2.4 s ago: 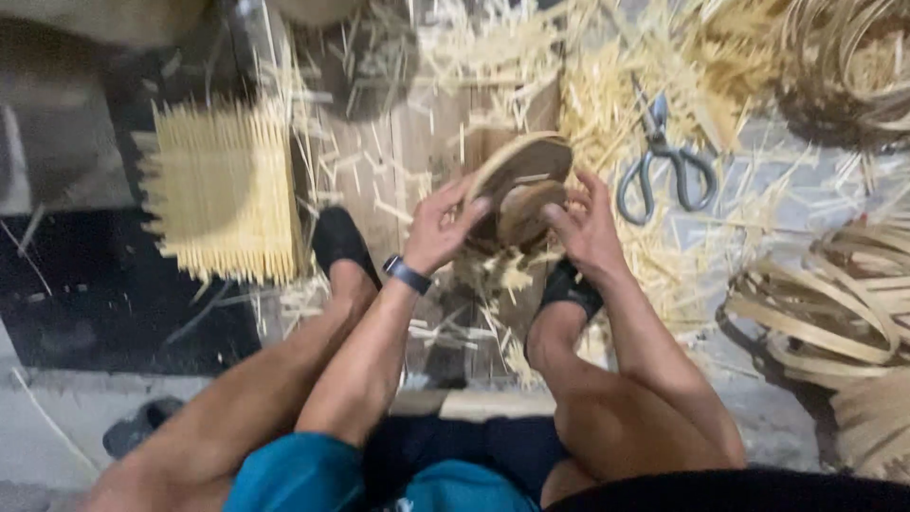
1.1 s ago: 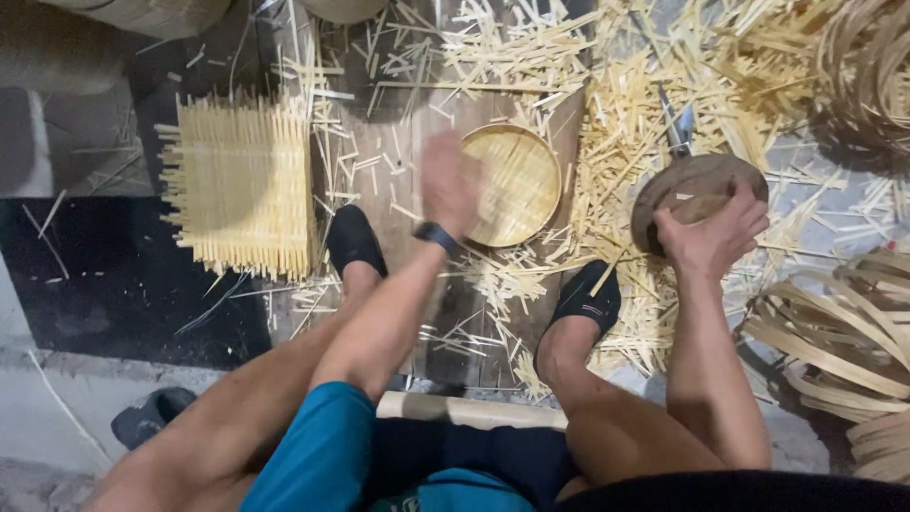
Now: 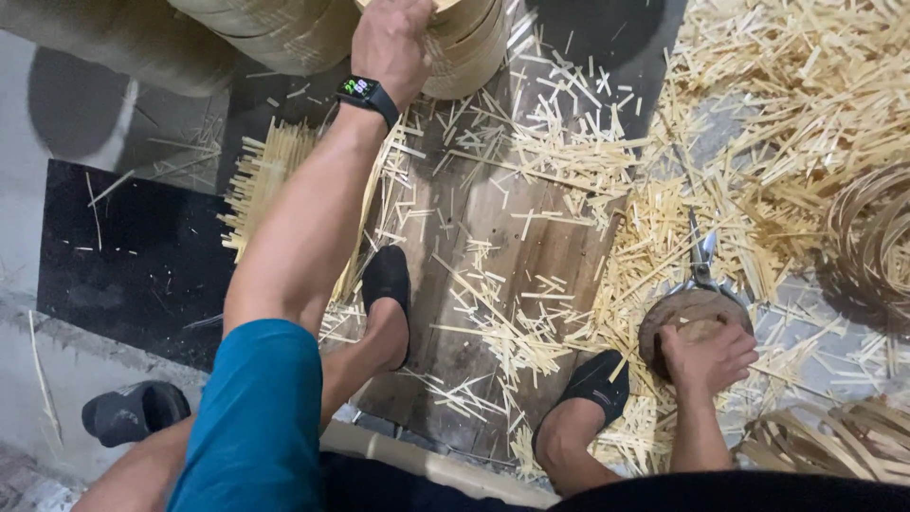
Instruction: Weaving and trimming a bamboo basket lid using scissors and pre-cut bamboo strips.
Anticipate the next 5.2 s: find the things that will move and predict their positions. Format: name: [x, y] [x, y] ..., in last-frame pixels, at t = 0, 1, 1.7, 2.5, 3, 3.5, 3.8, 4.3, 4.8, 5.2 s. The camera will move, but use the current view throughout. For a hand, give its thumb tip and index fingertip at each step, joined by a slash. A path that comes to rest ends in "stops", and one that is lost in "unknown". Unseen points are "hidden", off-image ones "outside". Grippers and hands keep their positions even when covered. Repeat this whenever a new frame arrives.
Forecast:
round wooden mold with knob: [692, 330] [556, 259] hidden hidden hidden hidden hidden hidden hidden hidden
round woven bamboo lid: [427, 7] hidden hidden [450, 24] stops
woven bamboo mat: [277, 192] [312, 192] [549, 248] [541, 255] [563, 257] stops
thin bamboo strip hoop: hidden hidden hidden hidden outside [671, 351] [620, 378] [653, 282] [614, 328] [592, 304]
left hand: [412, 29]/[430, 10] [367, 221]/[337, 200] [521, 312]/[537, 291] [497, 233]/[460, 204] [516, 199]/[499, 166] [644, 260]/[637, 284] [625, 243]/[613, 305] [558, 213]/[582, 236] [555, 218]/[542, 252] [542, 230]/[524, 254]
right hand: [668, 329]/[730, 326] [596, 293]/[584, 305] [592, 282]/[596, 277] [848, 266]/[885, 255] outside [730, 330]/[759, 294] [617, 315]/[622, 301] [787, 272]/[731, 276] [728, 305]/[704, 338] [707, 279]/[703, 320]

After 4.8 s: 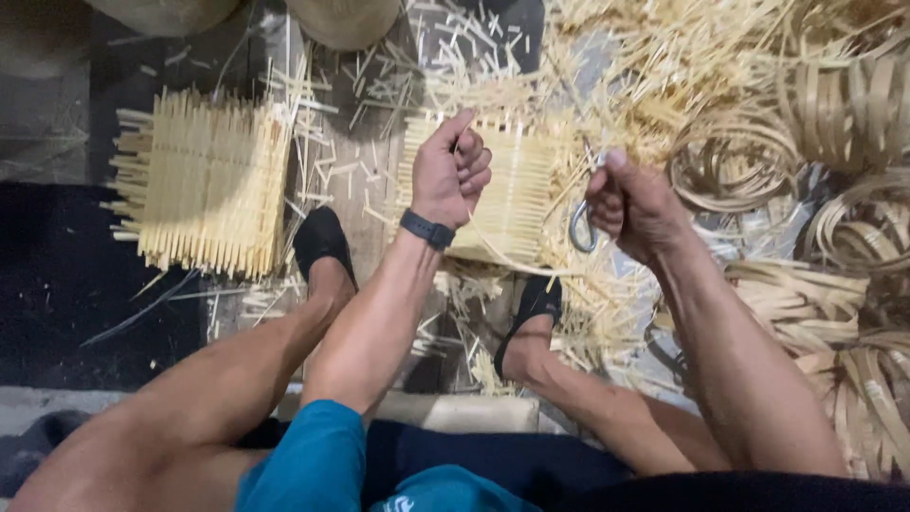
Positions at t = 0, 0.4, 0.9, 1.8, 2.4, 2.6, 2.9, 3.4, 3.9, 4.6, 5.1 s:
woven bamboo mat: [486, 189] [486, 189] [486, 189] [486, 189] [468, 207] [478, 189] [487, 248] [469, 209] [466, 222] [488, 186] [478, 197]
thin bamboo strip hoop: [533, 199] [509, 192] [462, 186] [461, 193] [469, 214] [474, 199] [480, 261] [467, 210] [465, 223] hidden hidden
left hand: [465, 109]/[458, 144] [452, 131]/[441, 156] [412, 169]/[409, 162] [408, 188]/[404, 181] [441, 174]/[439, 162] [467, 147]/[470, 139] [470, 149]/[471, 151] [465, 154]/[453, 168] [462, 180]/[450, 183] [476, 210]/[476, 194] [506, 215]/[457, 174]
right hand: [616, 150]/[603, 187] [595, 145]/[597, 184] [513, 180]/[519, 171] [512, 189]/[518, 185] [468, 226]/[486, 186] [430, 247]/[444, 191] [438, 243]/[446, 194] [485, 162]/[482, 160] [503, 176]/[508, 162] [663, 216]/[668, 214] [581, 244]/[602, 230]

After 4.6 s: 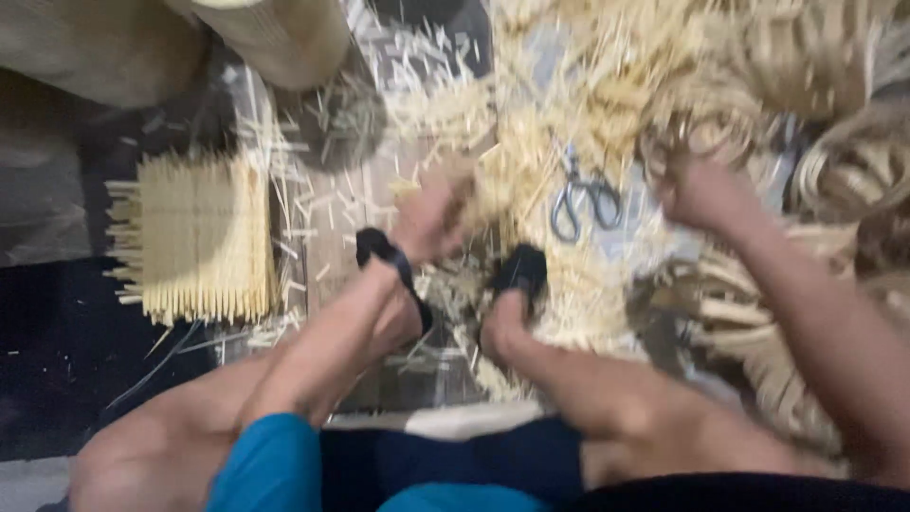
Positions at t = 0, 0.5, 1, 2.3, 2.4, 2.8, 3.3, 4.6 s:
round wooden mold with knob: hidden [462, 213] [466, 192] [472, 198] [473, 198] [474, 199] [475, 203] [467, 199]
large metal scissors: [577, 185] [588, 194] [570, 215] [539, 182] [533, 179] [534, 180] [547, 185] [541, 180]
left hand: [457, 221]/[455, 206] [495, 220]/[441, 190] [493, 227]/[473, 168] [493, 223]/[467, 177] [493, 228]/[471, 179] [500, 224]/[457, 172] [486, 239]/[477, 169] [497, 226]/[470, 165]
right hand: [646, 194]/[655, 190] [585, 235]/[605, 217] [568, 238]/[588, 222] [543, 206]/[570, 186] [543, 202]/[567, 188] [541, 204]/[569, 195] [569, 209]/[584, 201] [566, 207]/[580, 196]

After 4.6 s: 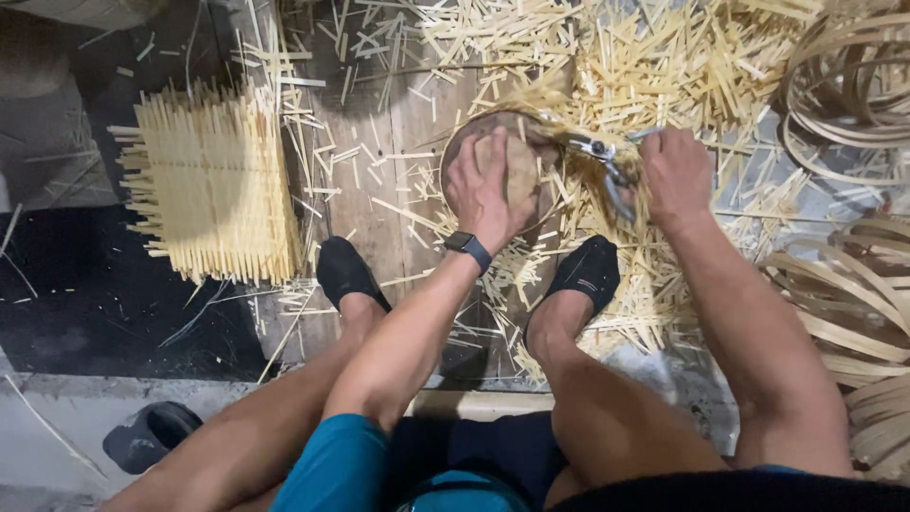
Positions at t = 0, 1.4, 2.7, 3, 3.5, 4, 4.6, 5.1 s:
round wooden mold with knob: [498, 169] [501, 168] [517, 192] [522, 190] [519, 164] [526, 202] [603, 212] [674, 193]
woven bamboo mat: [499, 166] hidden hidden hidden hidden hidden [488, 202] [469, 165]
thin bamboo strip hoop: [498, 169] [500, 169] [517, 192] [522, 189] [519, 166] [516, 199] [488, 202] [469, 165]
large metal scissors: [600, 152] [744, 257] [635, 124] stops
left hand: [533, 204]/[504, 125] [535, 194]/[486, 127] [526, 124]/[516, 115] [475, 168]/[467, 164] [474, 189]/[487, 191] [482, 192]/[481, 169] [433, 147]/[439, 180] [520, 213]/[515, 179]
right hand: [630, 170]/[652, 157] [725, 266]/[760, 270] [571, 187]/[573, 188] [571, 200]/[566, 206] [559, 200]/[551, 211] [532, 222]/[584, 161] [626, 206]/[617, 180] [648, 200]/[730, 171]

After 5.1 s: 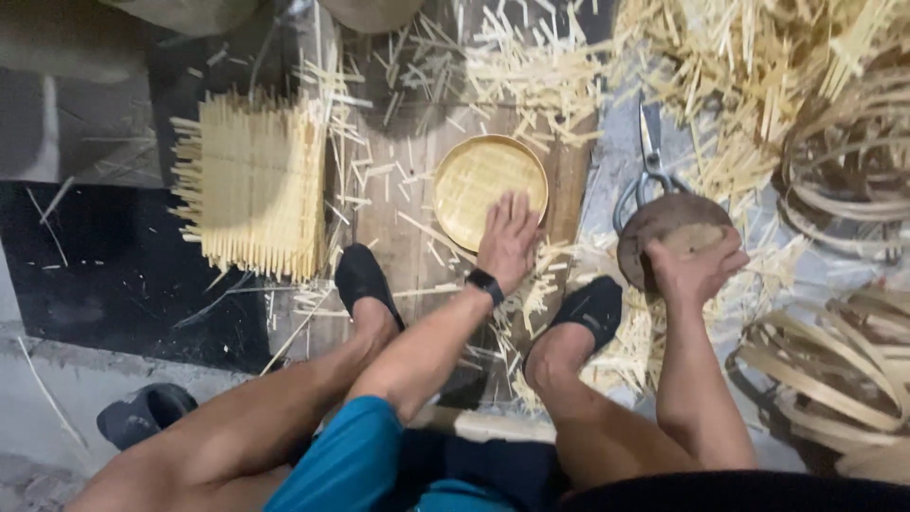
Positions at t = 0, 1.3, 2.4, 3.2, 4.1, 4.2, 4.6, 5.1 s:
round wooden mold with knob: [677, 242] [564, 236] [484, 212] hidden hidden hidden hidden hidden
woven bamboo mat: [489, 192] outside hidden hidden hidden hidden hidden hidden
woven bamboo mat: [256, 185] [256, 185] [387, 169] [515, 206] [530, 198] stops
thin bamboo strip hoop: [489, 192] outside hidden hidden hidden hidden hidden hidden
thin bamboo strip hoop: hidden hidden hidden hidden [686, 277] [674, 310] [584, 366] [572, 264]
left hand: [531, 242]/[531, 210] [494, 178]/[491, 157] [406, 235]/[416, 204] [457, 207]/[442, 196] [646, 218]/[666, 179] [630, 225]/[645, 202] [558, 205]/[555, 286] [497, 195]/[530, 214]
right hand: [652, 245]/[729, 229] [639, 229]/[603, 206] [605, 204]/[568, 207] [646, 203]/[651, 196] [835, 255]/[767, 272] [745, 278]/[736, 245] [559, 298]/[554, 281] [637, 222]/[635, 215]

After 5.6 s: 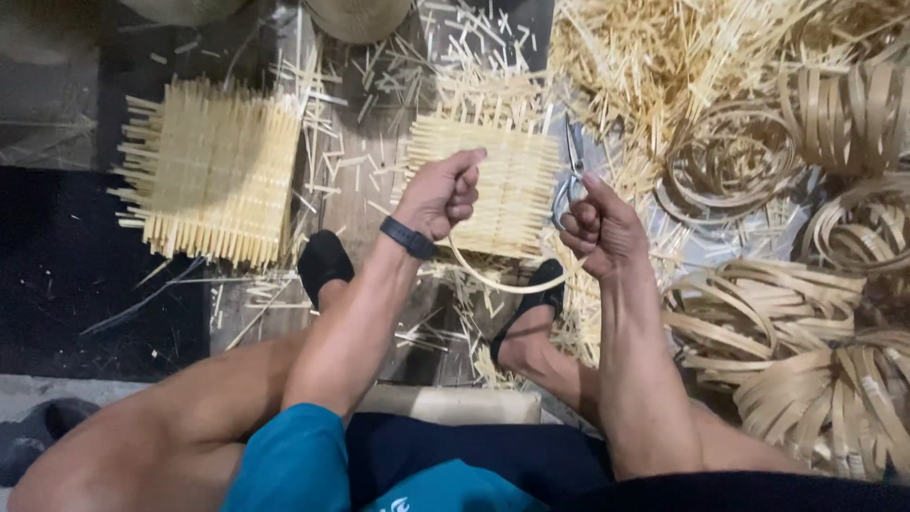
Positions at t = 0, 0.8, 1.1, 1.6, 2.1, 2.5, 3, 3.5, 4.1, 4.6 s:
woven bamboo mat: [481, 185] [481, 185] [481, 185] [481, 185] [481, 185] [479, 199] [498, 171] [473, 183] [466, 201] [496, 163]
thin bamboo strip hoop: [520, 220] [487, 169] [478, 179] [475, 187] [478, 192] [477, 212] [487, 182] [473, 181] [466, 198] hidden
left hand: [480, 150]/[466, 171] [426, 141]/[430, 141] [424, 170]/[419, 166] [418, 190]/[413, 187] [420, 192]/[416, 187] [433, 177]/[428, 170] [474, 128]/[477, 128] [468, 134]/[461, 144] [466, 130]/[457, 130] [476, 207]/[490, 195]
right hand: [596, 173]/[594, 207] [540, 169]/[541, 166] [527, 179]/[531, 175] [524, 185]/[532, 183] [527, 189]/[534, 187] [491, 210]/[509, 172] [451, 217]/[456, 170] [493, 138]/[496, 147] [522, 132]/[516, 151] [627, 223]/[636, 221]

